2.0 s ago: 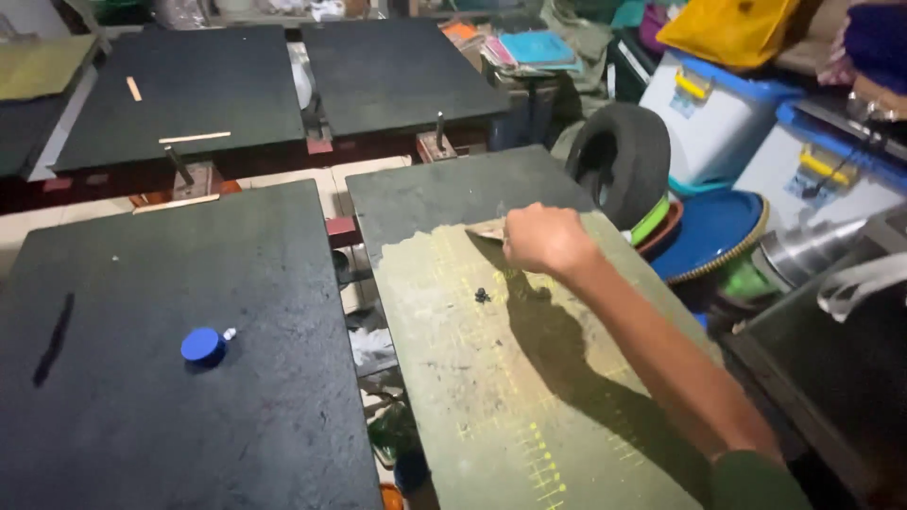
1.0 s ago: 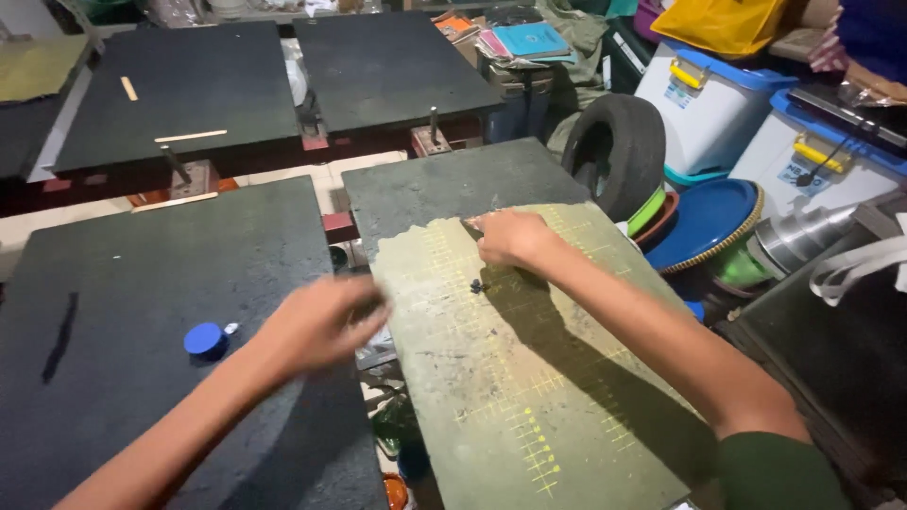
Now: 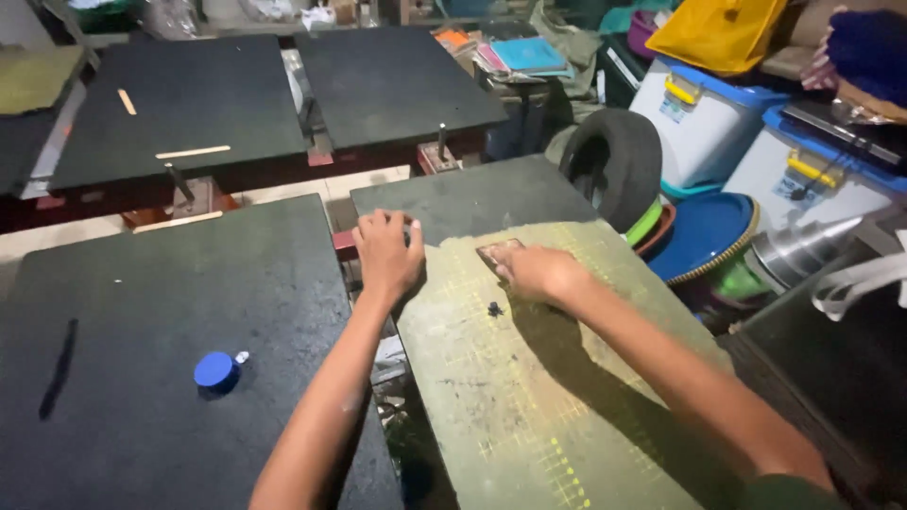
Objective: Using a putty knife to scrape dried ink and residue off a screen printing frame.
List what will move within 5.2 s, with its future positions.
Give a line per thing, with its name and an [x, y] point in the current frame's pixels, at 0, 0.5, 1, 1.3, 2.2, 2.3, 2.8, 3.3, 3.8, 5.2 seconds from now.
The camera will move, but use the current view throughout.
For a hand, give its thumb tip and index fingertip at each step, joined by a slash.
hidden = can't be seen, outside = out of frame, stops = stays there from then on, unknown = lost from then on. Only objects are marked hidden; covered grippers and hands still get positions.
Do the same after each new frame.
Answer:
metal putty knife with pale handle: [506, 259] [510, 246] [518, 256] [519, 256] [517, 240] [516, 250] [514, 244] [557, 229] [535, 243] [531, 244]
left hand: [416, 223]/[409, 225] [425, 226]/[415, 231] [433, 231]/[422, 235] stops
right hand: [486, 265]/[489, 266] [495, 254]/[500, 254] [504, 260]/[502, 248] [503, 261]/[501, 251] [499, 256]/[503, 247] [500, 259]/[499, 246] [504, 252]/[500, 241] [559, 247]/[552, 224] [536, 250]/[558, 261] [539, 243]/[551, 231]

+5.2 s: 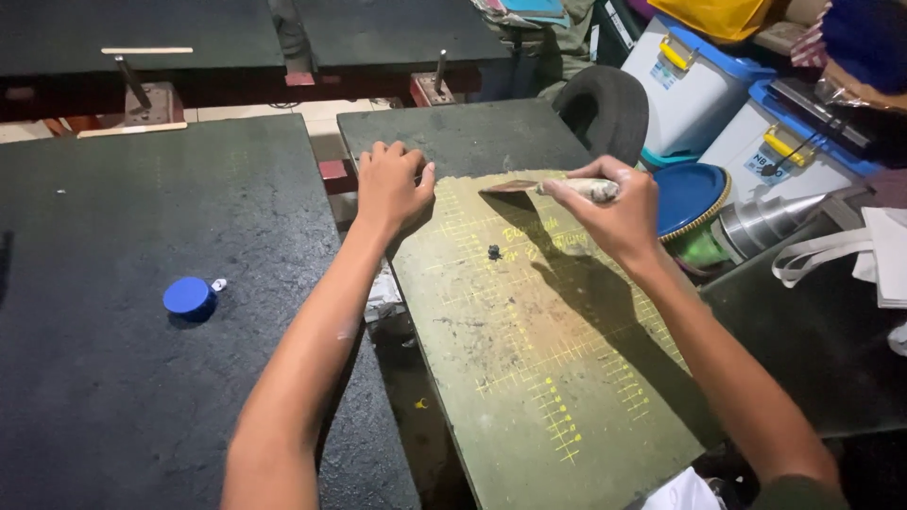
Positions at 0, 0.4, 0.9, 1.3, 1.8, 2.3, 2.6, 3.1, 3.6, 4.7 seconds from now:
metal putty knife with pale handle: [544, 187] [515, 177] [520, 184] [530, 186] [527, 178] [526, 177] [524, 175] [525, 172] [521, 191] [533, 176]
right hand: [553, 186]/[566, 175] [514, 159]/[521, 176] [530, 174]/[538, 211] [532, 173]/[540, 211] [526, 165]/[538, 204] [531, 156]/[540, 198] [529, 159]/[540, 200] [531, 162]/[540, 201] [522, 169]/[532, 207] [535, 148]/[546, 191]

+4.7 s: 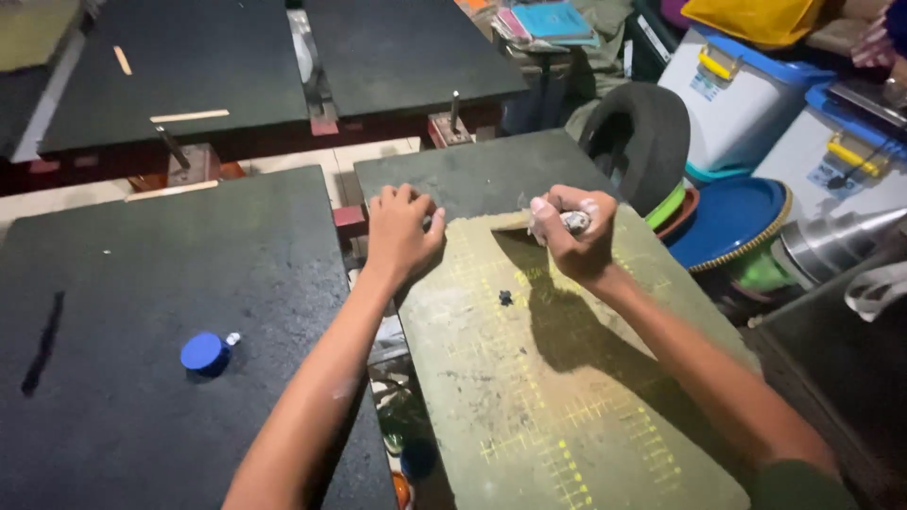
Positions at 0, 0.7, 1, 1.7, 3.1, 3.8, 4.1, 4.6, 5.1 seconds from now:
metal putty knife with pale handle: [534, 227] [532, 215] [531, 220] [523, 224] [535, 212] [537, 215] [605, 186] [564, 227] [577, 238]
right hand: [535, 197]/[549, 241] [539, 194]/[548, 236] [538, 198]/[547, 240] [529, 205]/[539, 246] [541, 194]/[547, 232] [545, 187]/[552, 229] [602, 148]/[602, 197] [576, 216]/[575, 247] [601, 263]/[600, 242]

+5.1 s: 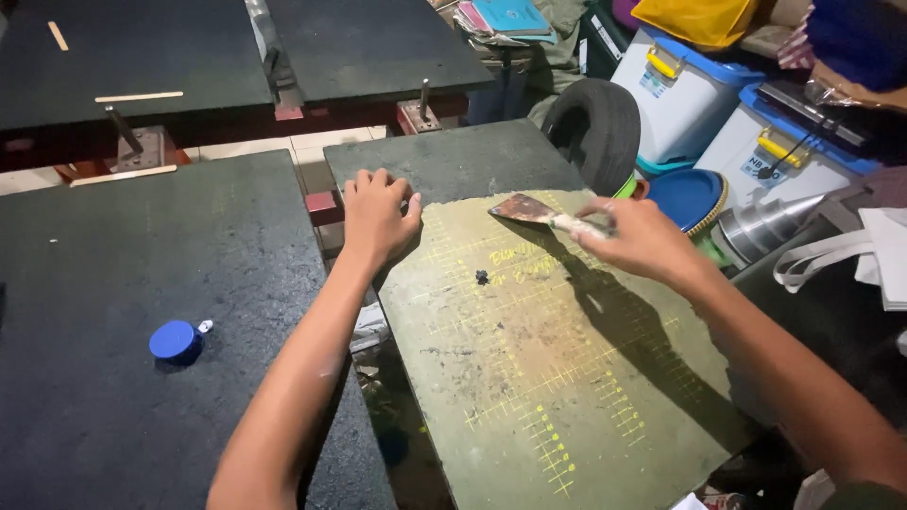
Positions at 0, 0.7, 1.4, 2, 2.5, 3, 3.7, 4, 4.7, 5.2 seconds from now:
metal putty knife with pale handle: [550, 217] [517, 211] [509, 212] [513, 204] [517, 202] [515, 219] [503, 202] [539, 178] [515, 211] [511, 207]
right hand: [573, 238]/[571, 220] [530, 227]/[530, 221] [520, 230]/[525, 238] [529, 221]/[545, 237] [529, 219]/[538, 228] [523, 240]/[524, 248] [509, 226]/[511, 231] [545, 191]/[537, 189] [527, 217]/[540, 235] [524, 221]/[535, 235]

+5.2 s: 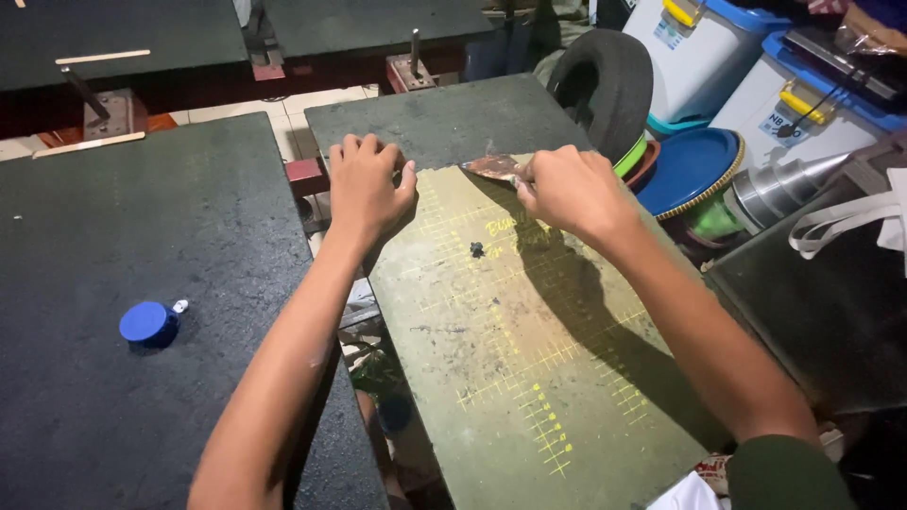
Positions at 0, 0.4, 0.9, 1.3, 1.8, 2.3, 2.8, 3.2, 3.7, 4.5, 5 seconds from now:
metal putty knife with pale handle: [510, 173] [498, 154] [504, 179] [496, 173] [494, 174] [505, 179] [490, 180] [492, 180] [543, 85] [584, 95] [575, 100]
left hand: [410, 165]/[395, 171] [403, 161]/[387, 168] [405, 163]/[386, 168] [408, 162]/[393, 169] [410, 162]/[394, 168] [404, 159]/[387, 164] [403, 162]/[385, 160] [403, 161]/[380, 136] [402, 161]/[388, 163] [449, 159]/[449, 164] [446, 169]/[433, 168]
right hand: [524, 187]/[536, 203] [509, 170]/[508, 172] [518, 190]/[524, 200] [513, 186]/[533, 208] [508, 194]/[517, 208] [520, 193]/[520, 200] [499, 200]/[508, 212] [504, 198]/[499, 203] [558, 97]/[563, 73] [564, 37]/[619, 1] [569, 40]/[624, 8]

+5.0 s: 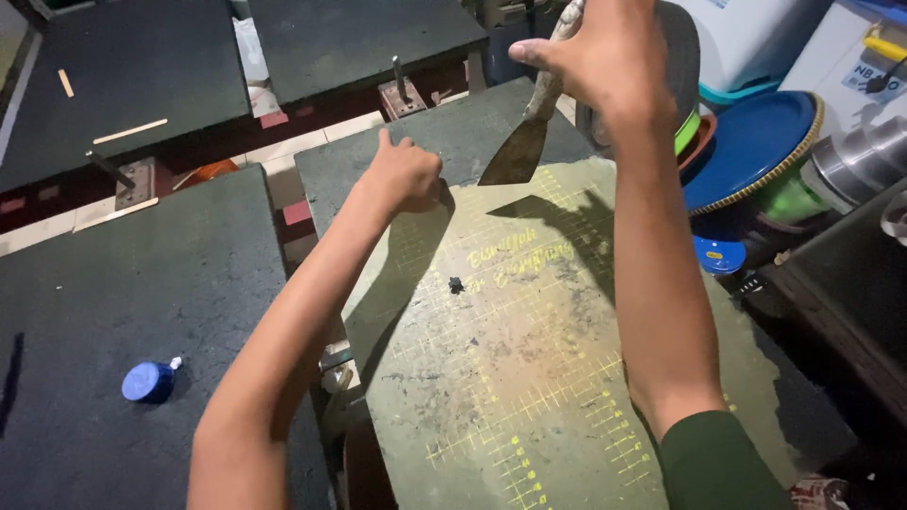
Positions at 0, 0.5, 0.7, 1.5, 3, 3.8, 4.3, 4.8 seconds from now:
metal putty knife with pale handle: [537, 113] [545, 115] [546, 119] [543, 124] [549, 120] [558, 118] [560, 115] [564, 115]
left hand: [429, 195]/[413, 197] [432, 188]/[419, 192] [429, 185]/[420, 195] [433, 199]/[416, 198] [449, 195]/[439, 187] [436, 187]/[428, 190] [453, 174]/[442, 179] [436, 184]/[454, 162]
right hand: [516, 50]/[577, 2] [530, 45]/outside [530, 45]/[593, 17] [531, 50]/[592, 51] [532, 55]/[581, 40] [558, 44]/outside [561, 43]/outside [567, 41]/[612, 12]

